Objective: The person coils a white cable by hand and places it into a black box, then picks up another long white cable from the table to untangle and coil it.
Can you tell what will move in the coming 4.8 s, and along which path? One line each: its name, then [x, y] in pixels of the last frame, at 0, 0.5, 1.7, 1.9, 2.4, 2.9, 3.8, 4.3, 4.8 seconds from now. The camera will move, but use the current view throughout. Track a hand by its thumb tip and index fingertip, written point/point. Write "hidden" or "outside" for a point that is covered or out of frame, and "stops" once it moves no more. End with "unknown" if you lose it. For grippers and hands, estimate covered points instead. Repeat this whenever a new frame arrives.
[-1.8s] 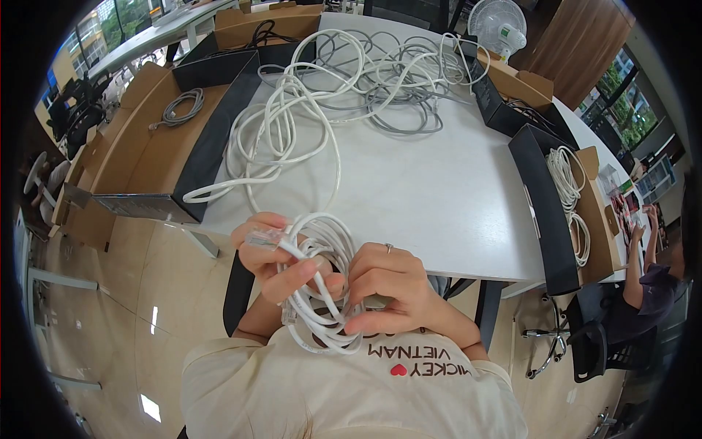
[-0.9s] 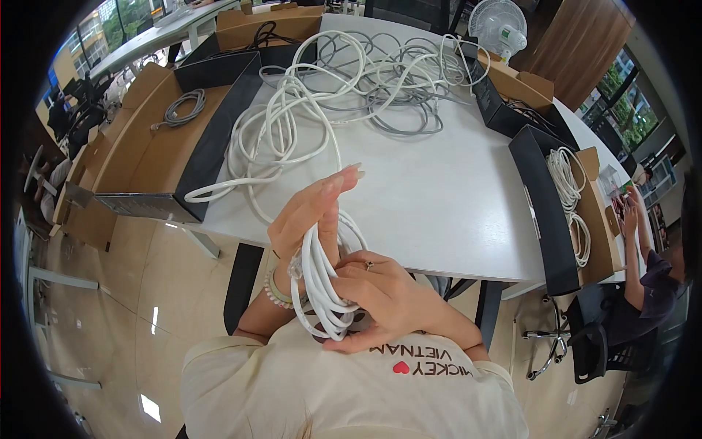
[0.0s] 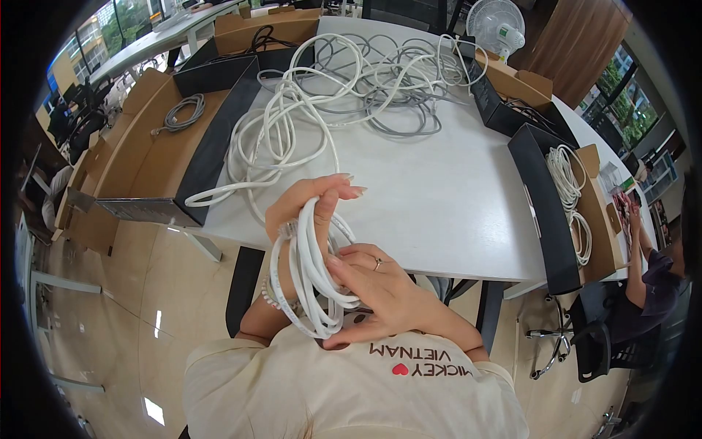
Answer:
coiled white cable: [313, 269] [353, 242] [384, 240] [383, 246] [389, 246] [388, 252] [392, 240] stops
left hand: [341, 195]/[342, 180] [370, 204]/[370, 186] [379, 227]/[378, 185] [374, 236]/[389, 200] [372, 227]/[370, 215] [386, 240]/[384, 218] stops
right hand: [327, 322]/[330, 250] [365, 273]/[372, 236] [375, 267]/[376, 264] [377, 272]/[377, 267] [379, 274]/[388, 263] [397, 254]/[414, 235] [396, 246]/[413, 238] unknown

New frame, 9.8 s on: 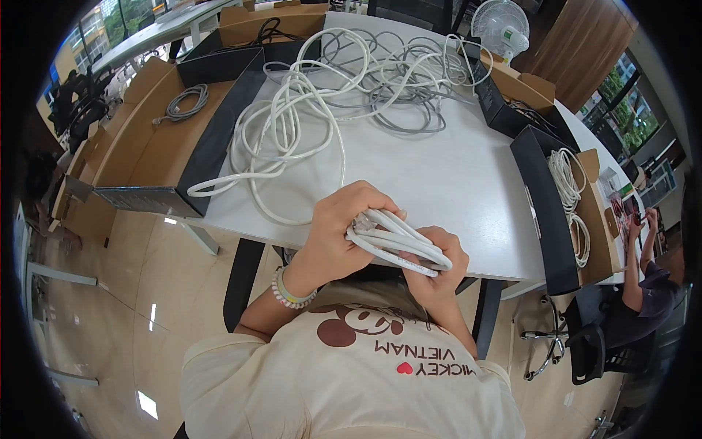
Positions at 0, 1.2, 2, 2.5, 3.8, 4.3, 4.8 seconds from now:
coiled white cable: [397, 240] [397, 241] [397, 241] [396, 242] [421, 232] [599, 218] [590, 238]
right hand: [401, 249]/[417, 239] [399, 250]/[417, 240] [399, 251]/[417, 240] [400, 251]/[417, 240] [461, 233]/[464, 274] [599, 222]/[603, 227] [568, 257]/[577, 253]

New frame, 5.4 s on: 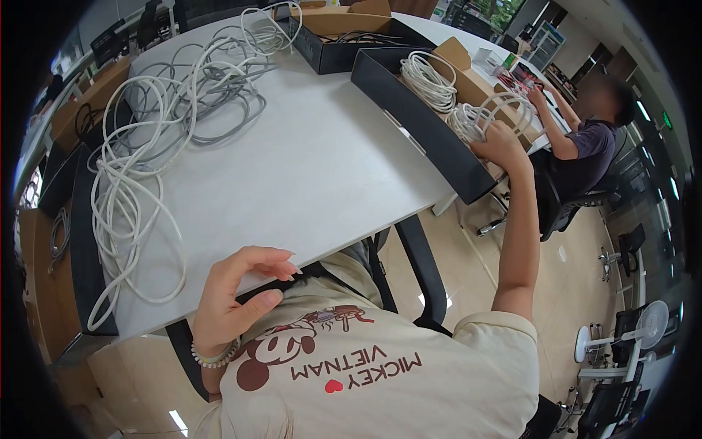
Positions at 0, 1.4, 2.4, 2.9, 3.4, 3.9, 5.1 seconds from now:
coiled white cable: [494, 116] [277, 276] [262, 268] [254, 280] [256, 253] [250, 245] [284, 224]
left hand: [278, 295]/[285, 255] [271, 289]/[251, 230] [225, 248]/[226, 238] [222, 241]/[216, 247] [211, 255]/[207, 219] [176, 244]/[216, 229] [222, 254]/[234, 216]
right hand: [475, 147]/[478, 135] [306, 282]/[272, 278] [287, 301]/[268, 296] [297, 336]/[286, 307] [285, 277]/[276, 242] [295, 219]/[287, 166] [374, 199]/[366, 190]

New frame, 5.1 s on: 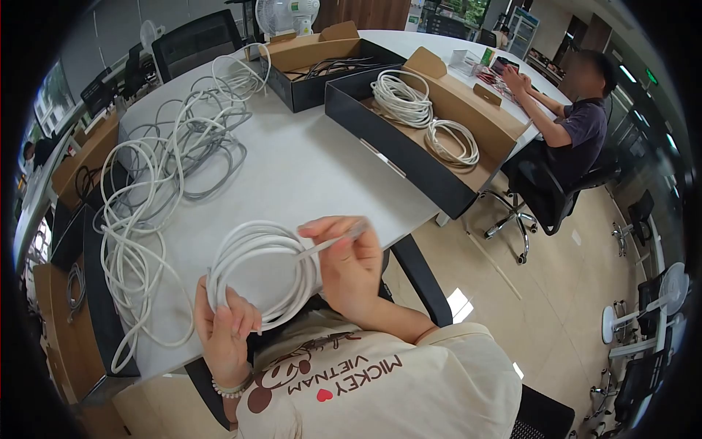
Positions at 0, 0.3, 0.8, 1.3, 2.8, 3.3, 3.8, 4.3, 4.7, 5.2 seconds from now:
coiled white cable: [263, 274] [260, 290] [273, 315] [266, 292] [254, 295] [281, 330] [260, 288] [283, 292] [331, 192] [450, 114]
left hand: [216, 304]/[223, 270] [209, 319]/[216, 286] [212, 322]/[229, 300] [216, 300]/[218, 271] [237, 340]/[211, 279] [271, 371]/[273, 324] [202, 316]/[229, 297] [217, 313]/[248, 266] [218, 312]/[240, 249] [227, 313]/[243, 248]
right hand: [339, 242]/[332, 234] [336, 210]/[333, 201] [300, 320]/[282, 321] [280, 303]/[277, 227] [264, 285]/[262, 243] [296, 331]/[289, 319] [312, 284]/[283, 246] [328, 275]/[307, 262] [403, 191]/[384, 178] [474, 124]/[476, 110]

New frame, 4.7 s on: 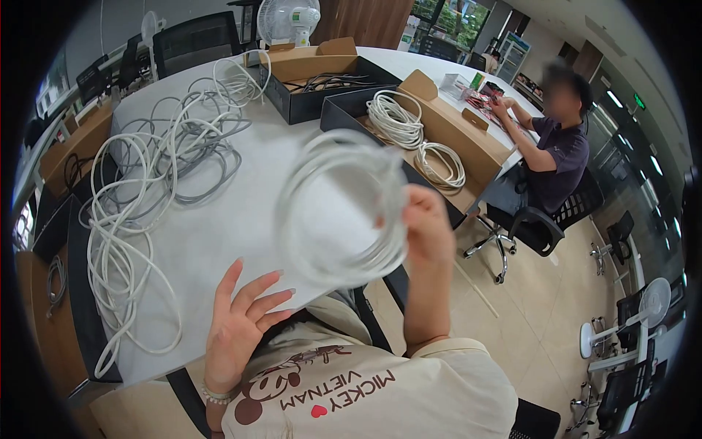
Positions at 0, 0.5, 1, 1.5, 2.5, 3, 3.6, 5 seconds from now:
coiled white cable: [342, 209] [446, 140] [439, 153] stops
long tangled white cable: [124, 230] [124, 230] [124, 230] [124, 230] [124, 230] [136, 250] [194, 234] [236, 273]
right hand: [402, 211]/[384, 197] [465, 150]/[468, 136] [445, 175]/[447, 153] [433, 163]/[426, 134] [472, 116]/[478, 99] [255, 291]/[236, 261] [318, 232]/[332, 237] [272, 285]/[277, 260]

